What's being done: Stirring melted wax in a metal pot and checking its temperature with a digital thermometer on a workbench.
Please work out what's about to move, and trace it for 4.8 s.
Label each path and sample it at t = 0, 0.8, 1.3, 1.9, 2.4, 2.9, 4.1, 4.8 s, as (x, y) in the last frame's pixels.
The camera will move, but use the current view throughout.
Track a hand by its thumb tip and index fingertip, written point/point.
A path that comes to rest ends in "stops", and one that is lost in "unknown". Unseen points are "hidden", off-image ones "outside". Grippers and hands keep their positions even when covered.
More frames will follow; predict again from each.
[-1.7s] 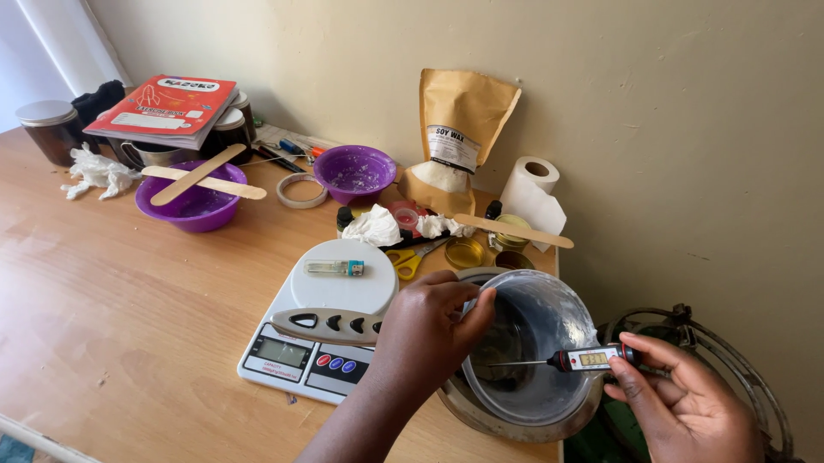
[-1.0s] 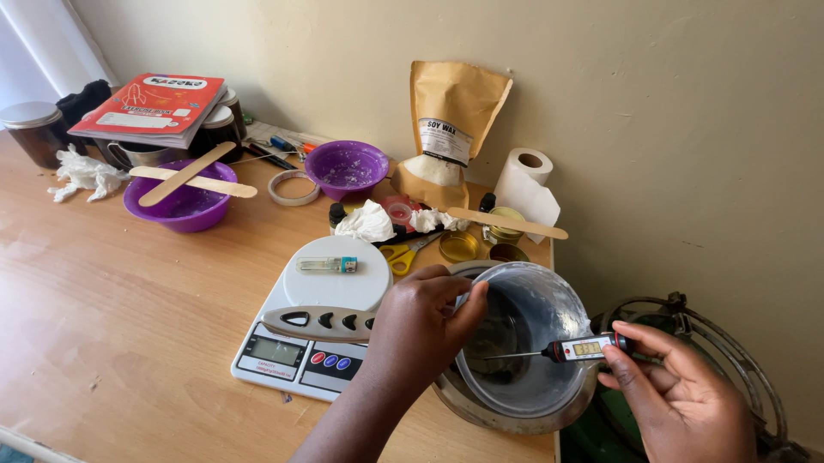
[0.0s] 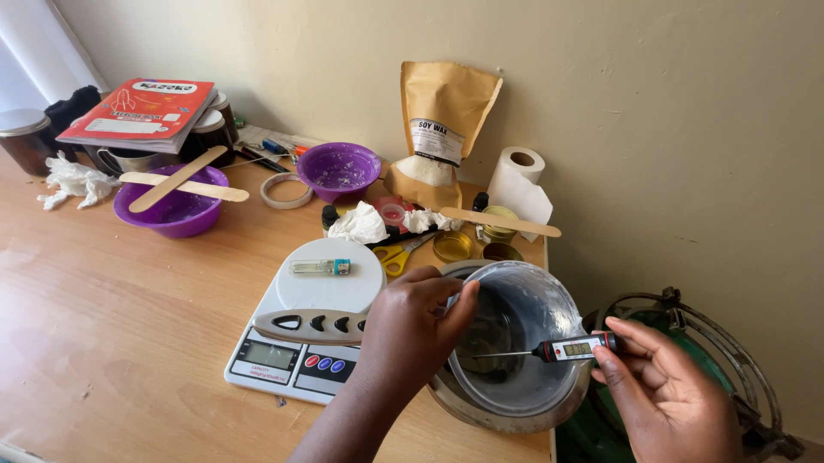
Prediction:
left hand: (475, 287)/(468, 294) (473, 284)/(463, 301) (471, 284)/(460, 303) stops

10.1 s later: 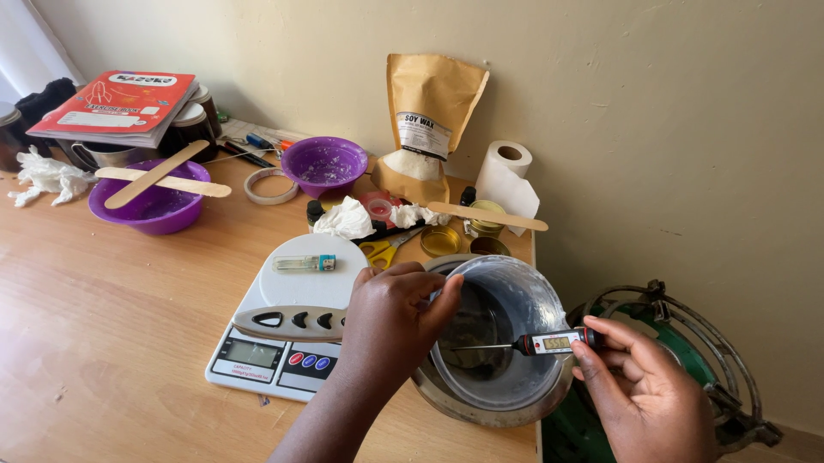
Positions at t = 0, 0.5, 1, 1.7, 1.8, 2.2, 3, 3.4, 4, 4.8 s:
digital probe thermometer: (542, 343) (544, 342) (543, 342) (544, 340) (545, 341) (544, 341) (524, 351) (536, 347) (542, 338) (543, 338)
translucent plastic wax container: (497, 332) (499, 334) (498, 334) (499, 331) (499, 331) (499, 331) (480, 334) (489, 331) (503, 333) (503, 332)
left hand: (460, 282)/(448, 301) (463, 285)/(452, 300) (463, 284)/(452, 300) (461, 283)/(451, 301) (461, 283)/(450, 300) (460, 282)/(448, 301) (442, 277)/(430, 297) (452, 278)/(430, 307) (464, 286)/(430, 325) (465, 287)/(429, 327)
right hand: (579, 351)/(585, 319) (580, 351)/(587, 320) (578, 352)/(586, 320) (579, 348)/(589, 317) (579, 348)/(588, 317) (578, 349)/(585, 318) (548, 363)/(556, 333) (563, 358)/(574, 327) (573, 340)/(583, 309) (577, 343)/(585, 311)

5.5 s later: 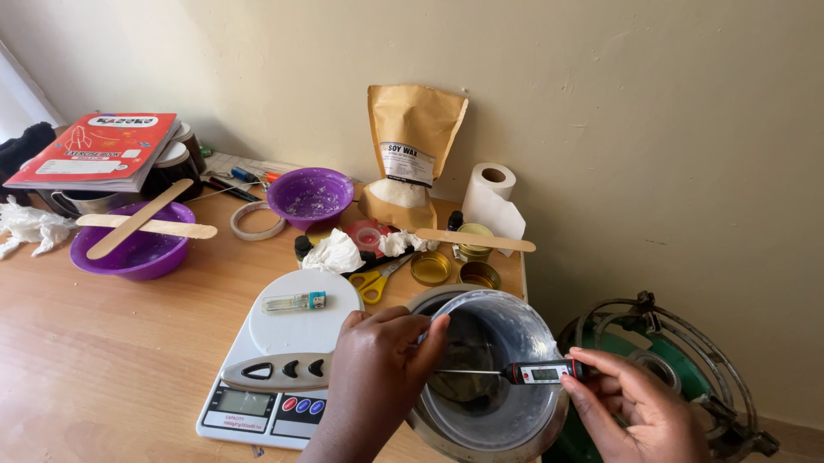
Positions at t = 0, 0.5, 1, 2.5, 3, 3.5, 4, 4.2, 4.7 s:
left hand: (445, 322)/(428, 350) (445, 322)/(428, 349) (446, 322)/(430, 348) (436, 314)/(417, 347) (435, 314)/(423, 342) (434, 314)/(429, 334) (434, 311)/(430, 331) (432, 309)/(431, 325) (431, 308)/(430, 316)

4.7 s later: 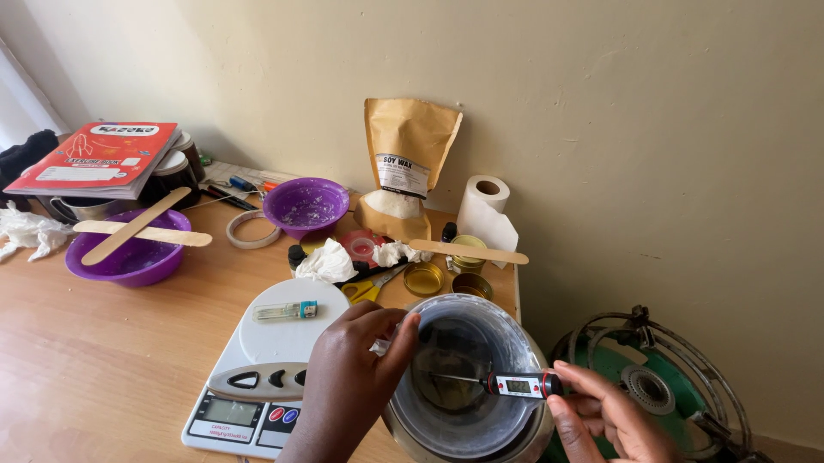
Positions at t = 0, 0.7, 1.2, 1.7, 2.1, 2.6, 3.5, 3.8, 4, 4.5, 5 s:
translucent plastic wax container: (465, 374) (469, 376) (478, 382) (478, 385) (477, 387) (472, 380) (472, 386) (473, 385) (472, 385) (471, 383) (465, 380)
left hand: (417, 318)/(417, 326) (421, 321)/(422, 330) (433, 330)/(435, 335) (435, 332)/(438, 334) (434, 333)/(437, 336) (426, 327)/(429, 337) (431, 332)/(432, 340) (432, 332)/(431, 341) (432, 333)/(432, 341) (429, 330)/(429, 341) (424, 325)/(406, 356)

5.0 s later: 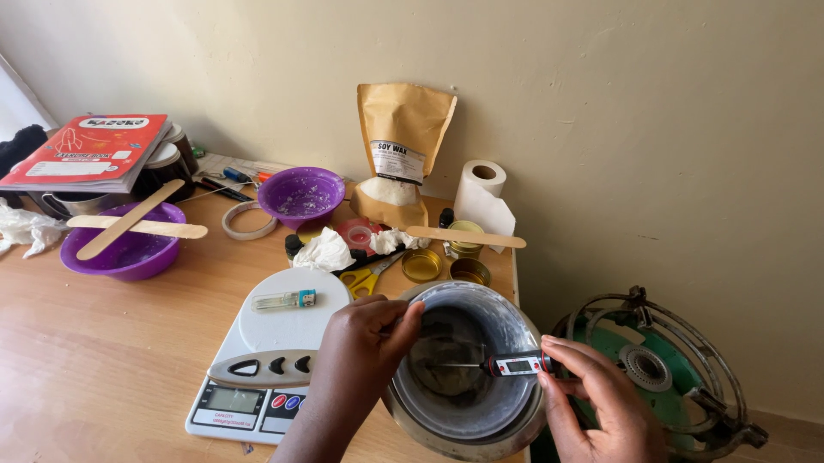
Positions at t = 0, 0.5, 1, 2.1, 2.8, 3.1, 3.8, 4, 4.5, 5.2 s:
left hand: (423, 308)/(406, 339) (424, 310)/(412, 337) (423, 308)/(394, 343) (421, 307)/(390, 342) (422, 306)/(395, 340) (423, 307)/(397, 340) (423, 306)/(392, 340) (423, 305)/(396, 339) stops
right hand: (545, 375)/(546, 340) (544, 377)/(543, 343) (544, 379)/(545, 341) (574, 375)/(578, 332) (568, 375)/(578, 332) (566, 377)/(573, 331) (563, 378)/(565, 328) (564, 377)/(563, 330) (562, 373)/(565, 328) (547, 373)/(536, 346)

